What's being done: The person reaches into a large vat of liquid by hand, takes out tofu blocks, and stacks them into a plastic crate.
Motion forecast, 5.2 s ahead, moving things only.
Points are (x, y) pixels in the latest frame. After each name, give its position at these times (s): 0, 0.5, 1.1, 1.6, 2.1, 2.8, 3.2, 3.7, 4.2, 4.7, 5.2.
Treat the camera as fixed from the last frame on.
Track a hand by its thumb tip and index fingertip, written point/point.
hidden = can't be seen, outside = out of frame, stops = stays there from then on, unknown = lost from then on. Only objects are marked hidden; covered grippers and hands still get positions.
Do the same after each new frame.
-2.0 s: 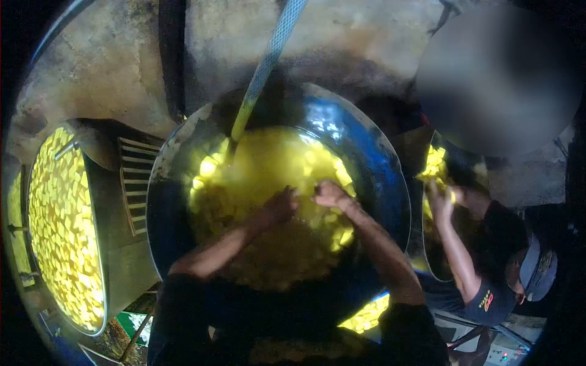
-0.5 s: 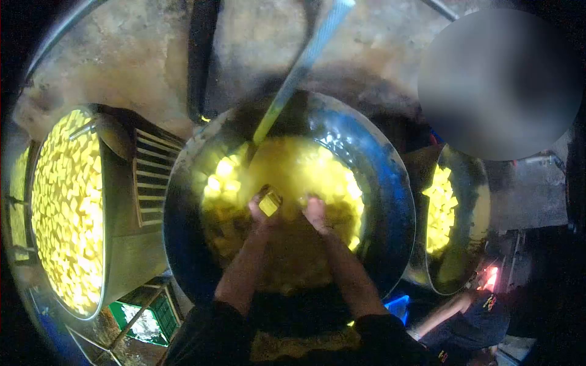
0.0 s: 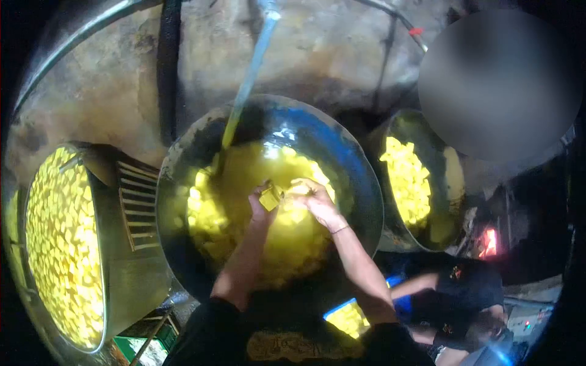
stack of yellow tofu blocks: (270, 198) (405, 252) (362, 340) (365, 333) (354, 301) hidden hidden hidden hidden hidden hidden
left hand: (260, 186)/(271, 182) (394, 221)/(407, 230) (348, 316)/(350, 310) (354, 308)/(355, 304) (349, 309)/(353, 301) (356, 319)/(359, 308) (330, 259)/(335, 252) (277, 254)/(278, 249) (268, 227)/(272, 223) (258, 193)/(263, 191) (242, 184)/(247, 180)
right hand: (294, 197)/(292, 187) (400, 269)/(403, 241) (369, 341)/(363, 336) (373, 333)/(365, 329) (360, 294)/(355, 293) (357, 291)/(364, 289) (383, 284)/(388, 279) (285, 238)/(288, 235) (286, 205)/(285, 198) (278, 188)/(275, 186) (255, 187)/(259, 178)

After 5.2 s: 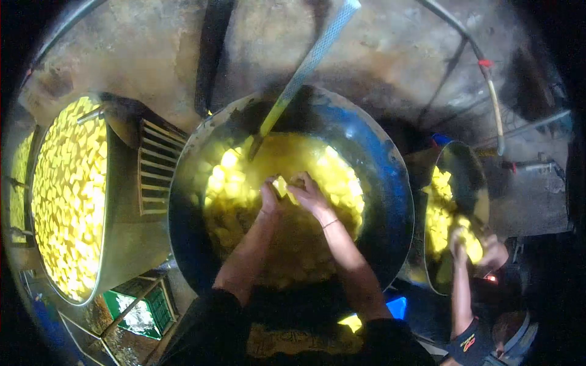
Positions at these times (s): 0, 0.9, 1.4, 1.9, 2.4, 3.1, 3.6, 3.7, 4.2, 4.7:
stack of yellow tofu blocks: (281, 187) (253, 187) (356, 233) (360, 343) (336, 333) hidden hidden hidden hidden hidden
stack of yellow tofu blocks: hidden hidden hidden hidden hidden hidden hidden hidden (290, 193) (277, 196)
left hand: (271, 176)/(277, 173) (251, 174)/(260, 169) (353, 210)/(370, 210) (424, 303)/(420, 291) (362, 245)/(360, 230) (303, 253)/(302, 244) (302, 207)/(302, 195) (303, 209)/(304, 194) (280, 181)/(285, 179) (267, 188)/(278, 183)
right hand: (286, 188)/(293, 179) (279, 202)/(277, 191) (346, 252)/(366, 211) (368, 344)/(363, 337) (338, 327)/(341, 324) (315, 238)/(319, 229) (309, 181)/(312, 178) (301, 182)/(306, 177) (293, 200)/(296, 185) (281, 175)/(277, 169)

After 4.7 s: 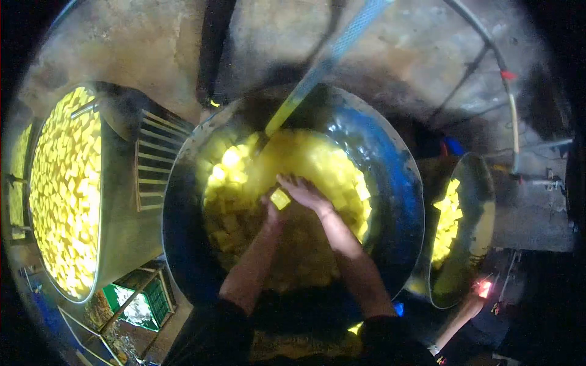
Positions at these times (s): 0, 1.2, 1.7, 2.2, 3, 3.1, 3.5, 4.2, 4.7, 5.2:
stack of yellow tofu blocks: (280, 199) (407, 312) (323, 347) hidden hidden hidden hidden hidden hidden hidden
stack of yellow tofu blocks: hidden hidden hidden hidden hidden hidden (270, 168) (296, 193) (277, 197) (317, 202)
left hand: (270, 189)/(282, 184) (417, 284)/(424, 279) (386, 328)/(407, 310) (334, 264)/(338, 243) (287, 214)/(288, 200) (289, 192)/(286, 181) (269, 168)/(269, 163) (283, 182)/(294, 176) (262, 182)/(273, 177) (305, 186)/(321, 184)
right hand: (286, 178)/(282, 170) (394, 328)/(409, 304) (321, 346)/(322, 344) (386, 333)/(388, 327) (316, 215)/(319, 211) (313, 180)/(321, 180) (311, 163)/(311, 159) (289, 194)/(296, 177) (294, 157)/(301, 146) (315, 221)/(325, 196)

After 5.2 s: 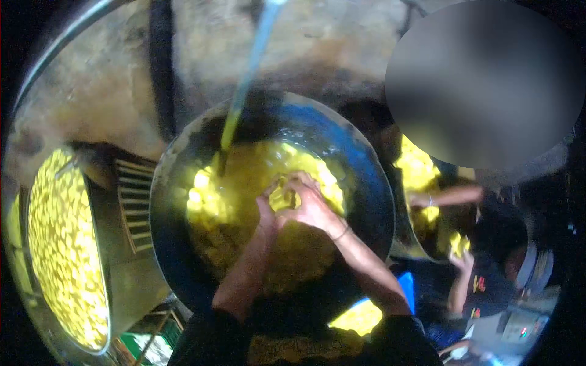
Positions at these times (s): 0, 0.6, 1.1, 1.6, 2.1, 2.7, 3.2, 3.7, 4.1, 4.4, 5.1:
stack of yellow tofu blocks: (283, 197) (406, 335) (339, 341) hidden hidden hidden hidden hidden hidden hidden hidden
stack of yellow tofu blocks: hidden hidden hidden hidden hidden hidden (255, 188) (255, 205) (244, 205) (277, 198) (396, 325)
left hand: (269, 186)/(285, 181) (420, 311)/(421, 281) (390, 288)/(397, 262) (274, 248)/(277, 236) (276, 242)/(277, 236) (256, 186)/(258, 182) (244, 177)/(251, 173) (244, 194)/(255, 188) (232, 194)/(243, 186) (261, 189)/(276, 183) (418, 298)/(424, 273)
right hand: (283, 212)/(285, 187) (410, 335)/(407, 324) (334, 335)/(340, 336) (337, 258)/(335, 244) (299, 232)/(298, 227) (270, 176)/(270, 166) (261, 186)/(261, 178) (257, 181)/(265, 171) (270, 175)/(265, 167) (288, 211)/(288, 198) (398, 324)/(395, 315)

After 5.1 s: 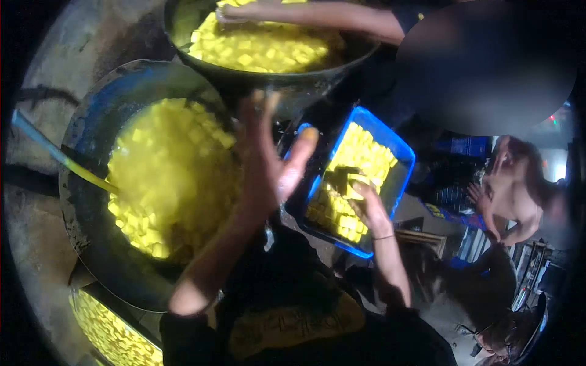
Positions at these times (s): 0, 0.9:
left hand: (309, 135)/(275, 96) (190, 192)/(184, 183)
right hand: (350, 183)/(343, 170) (233, 156)/(229, 144)

